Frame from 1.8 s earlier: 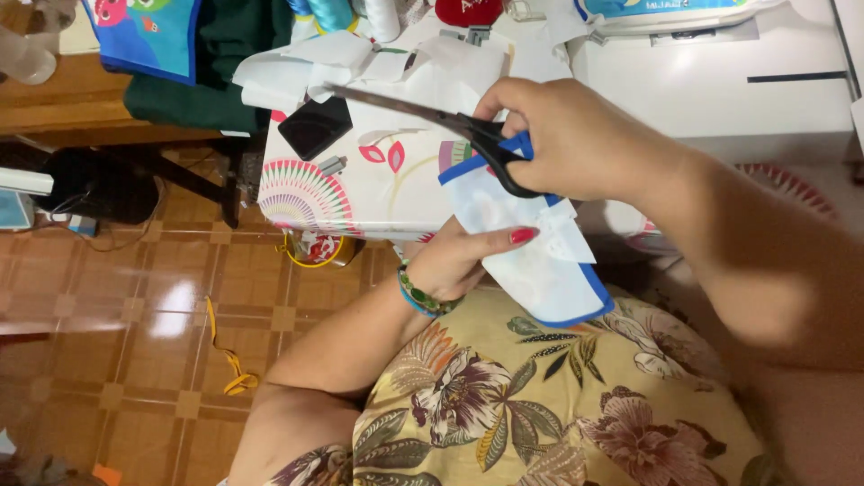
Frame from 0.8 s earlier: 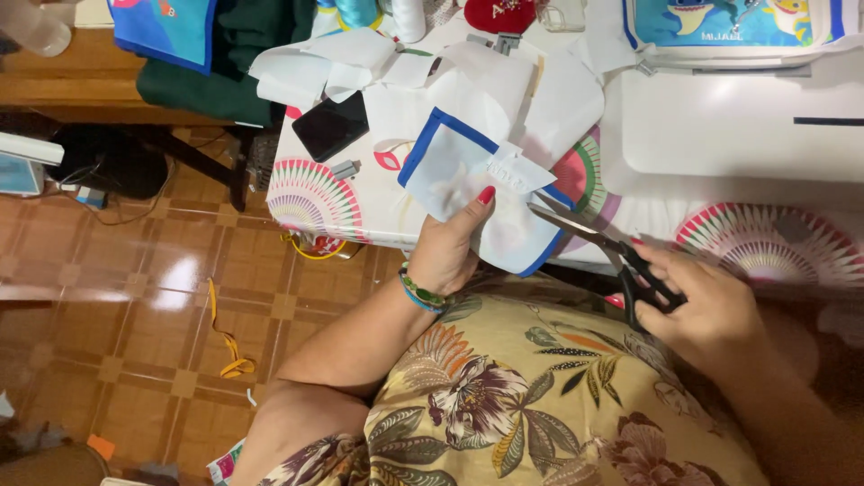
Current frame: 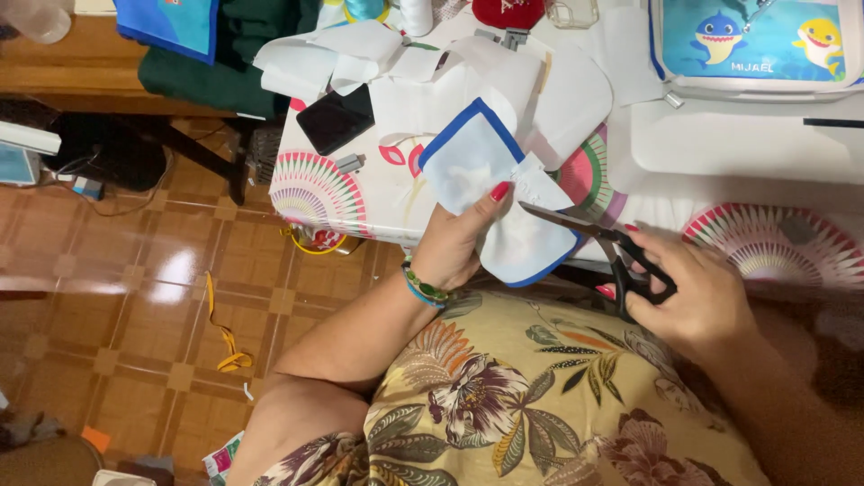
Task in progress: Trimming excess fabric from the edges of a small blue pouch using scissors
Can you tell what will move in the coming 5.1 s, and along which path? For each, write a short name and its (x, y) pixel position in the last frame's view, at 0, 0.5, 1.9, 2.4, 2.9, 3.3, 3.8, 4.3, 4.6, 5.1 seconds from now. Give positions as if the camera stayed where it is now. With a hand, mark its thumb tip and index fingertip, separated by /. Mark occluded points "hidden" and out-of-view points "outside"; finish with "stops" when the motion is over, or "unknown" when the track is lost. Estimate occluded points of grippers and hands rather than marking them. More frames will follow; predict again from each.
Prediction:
black-handled scissors: (599, 232) (600, 232) (592, 231) (596, 229) (599, 231) (600, 230) (600, 227) (599, 226) (596, 223) (604, 215)
small blue-trimmed fabric pouch: (498, 196) (504, 196) (508, 204) (518, 208) (521, 210) (522, 208) (529, 212) (533, 215) (535, 215) (513, 203)
left hand: (503, 191)/(501, 155) (514, 190)/(511, 158) (516, 202)/(515, 168) (525, 213)/(526, 180) (528, 215)/(534, 189) (532, 209)/(532, 174) (537, 212)/(545, 186) (545, 215)/(556, 189) (546, 217)/(558, 194) (520, 196)/(527, 173)
right hand: (632, 291)/(633, 231) (630, 289)/(633, 231) (624, 297)/(624, 240) (623, 292)/(624, 236) (626, 291)/(629, 238) (626, 291)/(626, 234) (614, 288)/(628, 235) (620, 290)/(629, 234) (617, 286)/(627, 230) (607, 272)/(609, 228)

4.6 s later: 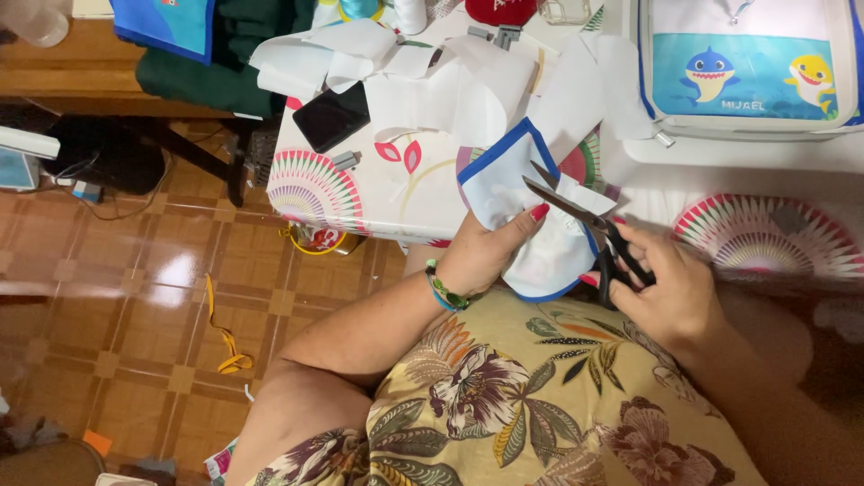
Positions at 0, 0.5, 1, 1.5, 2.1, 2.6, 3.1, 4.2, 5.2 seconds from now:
black-handled scissors: (590, 217) (597, 209) (571, 181) (514, 185) (576, 216) (570, 216) (566, 219) stops
small blue-trimmed fabric pouch: (528, 209) (507, 198) (499, 217) (552, 261) (517, 221) stops
left hand: (539, 210)/(550, 188) (513, 191)/(520, 168) (456, 210)/(472, 151) (531, 254)/(531, 250) (508, 232)/(521, 209) (508, 231)/(522, 212) (518, 229)/(527, 218) (519, 231)/(534, 210) (516, 229)/(526, 222)
right hand: (611, 279)/(621, 224) (601, 265)/(603, 222) (562, 250)/(578, 177) (573, 223)/(532, 182) (609, 278)/(600, 206) (610, 271)/(601, 206) (591, 277)/(587, 224) (596, 283)/(591, 224) (593, 285)/(584, 224)

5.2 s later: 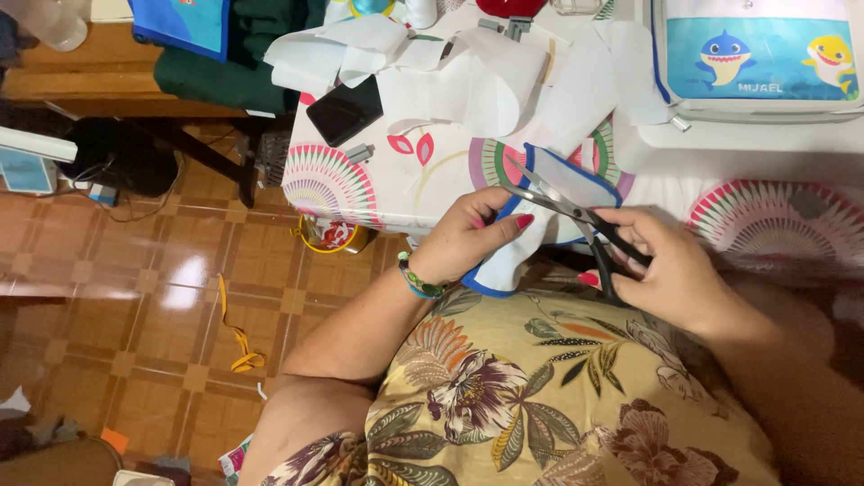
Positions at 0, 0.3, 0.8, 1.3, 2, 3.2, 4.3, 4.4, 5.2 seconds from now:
black-handled scissors: (578, 213) (576, 209) (575, 201) (534, 169) (524, 221) hidden (536, 164) stops
small blue-trimmed fabric pouch: (535, 216) (535, 215) (532, 213) (457, 199) (462, 199) (491, 238) (492, 259) (493, 246) (503, 177)
left hand: (529, 220)/(539, 213) (528, 221)/(543, 205) (524, 218)/(538, 209) (443, 192)/(448, 170) (458, 191)/(465, 168) (481, 238)/(493, 216) (472, 274)/(480, 271) (465, 254)/(474, 250) (512, 190)/(523, 172)
right hand: (607, 275)/(597, 214) (604, 271)/(598, 214) (598, 259)/(597, 209) (572, 232)/(564, 176) (558, 275)/(542, 227) (522, 183)/(559, 166) (557, 188)/(533, 132) (581, 199)/(605, 214) unknown

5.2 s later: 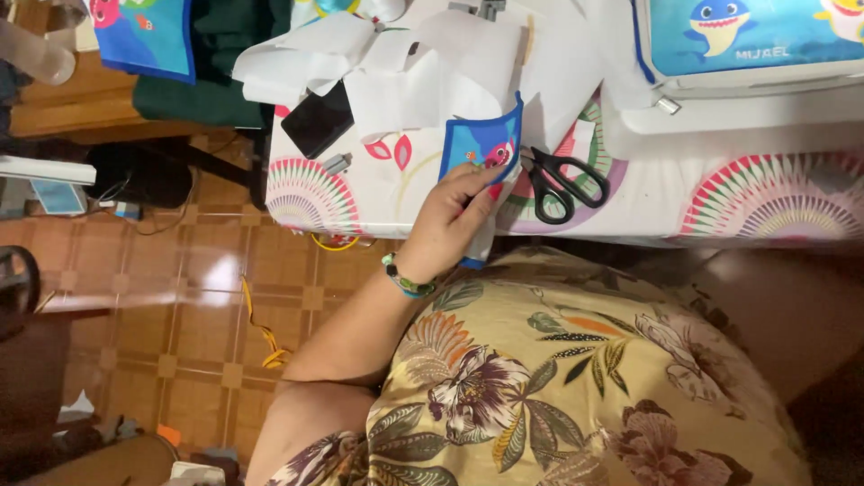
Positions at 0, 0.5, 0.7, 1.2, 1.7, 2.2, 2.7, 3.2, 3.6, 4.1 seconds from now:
small blue-trimmed fabric pouch: (483, 175) (490, 184) (482, 186) (480, 191) (494, 193) stops
purple lighter: hidden hidden (527, 209) (516, 229) (519, 243) (532, 226) (533, 224) (520, 245) (526, 234) (530, 229)
left hand: (494, 190)/(506, 168) (490, 195)/(511, 170) (474, 210)/(492, 170) (468, 228)/(484, 169) (486, 239)/(502, 185) (483, 240)/(502, 188) stops

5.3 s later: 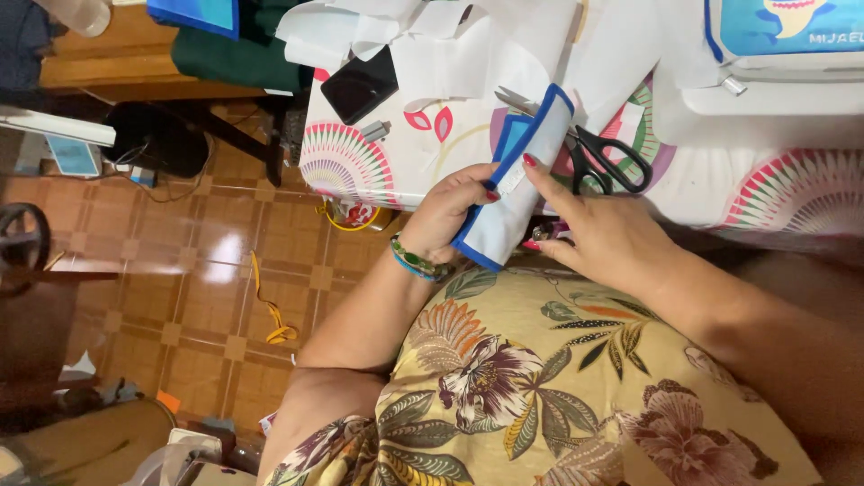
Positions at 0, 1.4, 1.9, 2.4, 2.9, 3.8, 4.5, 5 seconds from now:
black-handled scissors: (570, 130) (570, 130) (570, 130) (570, 130) (570, 130) (564, 187) (567, 195) (567, 195)
small blue-trimmed fabric pouch: (516, 180) (517, 180) (521, 175) (515, 195) (534, 202) (520, 217) stops
purple lighter: (551, 231) (559, 232) (583, 209) (627, 185) (735, 178) stops
left hand: (490, 197)/(507, 171) (497, 198)/(514, 172) (520, 195)/(527, 186) (521, 200)/(520, 204) (537, 196)/(537, 199) (514, 193)/(522, 186) stops
right hand: (546, 247)/(528, 159) (539, 252)/(531, 175) (548, 223)/(539, 160) (606, 209)/(608, 168) (616, 190)/(615, 167) (600, 250)/(595, 185) (606, 254)/(600, 192) (605, 251)/(600, 193)

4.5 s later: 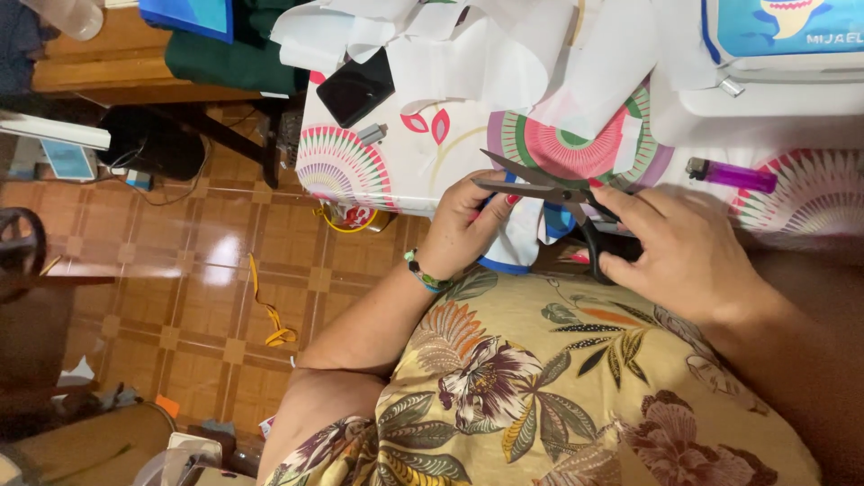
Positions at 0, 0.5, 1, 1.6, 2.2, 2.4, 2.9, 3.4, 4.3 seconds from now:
black-handled scissors: (567, 194) (566, 194) (567, 199) (570, 196) (572, 183) (564, 136) (566, 128) (572, 189) (566, 185)
right hand: (606, 253)/(600, 190) (606, 250)/(599, 191) (613, 253)/(592, 198) (611, 248)/(598, 198) (610, 238)/(599, 181) (596, 201)/(613, 157) (596, 193)/(591, 139) (602, 258)/(589, 182) (606, 240)/(587, 181)

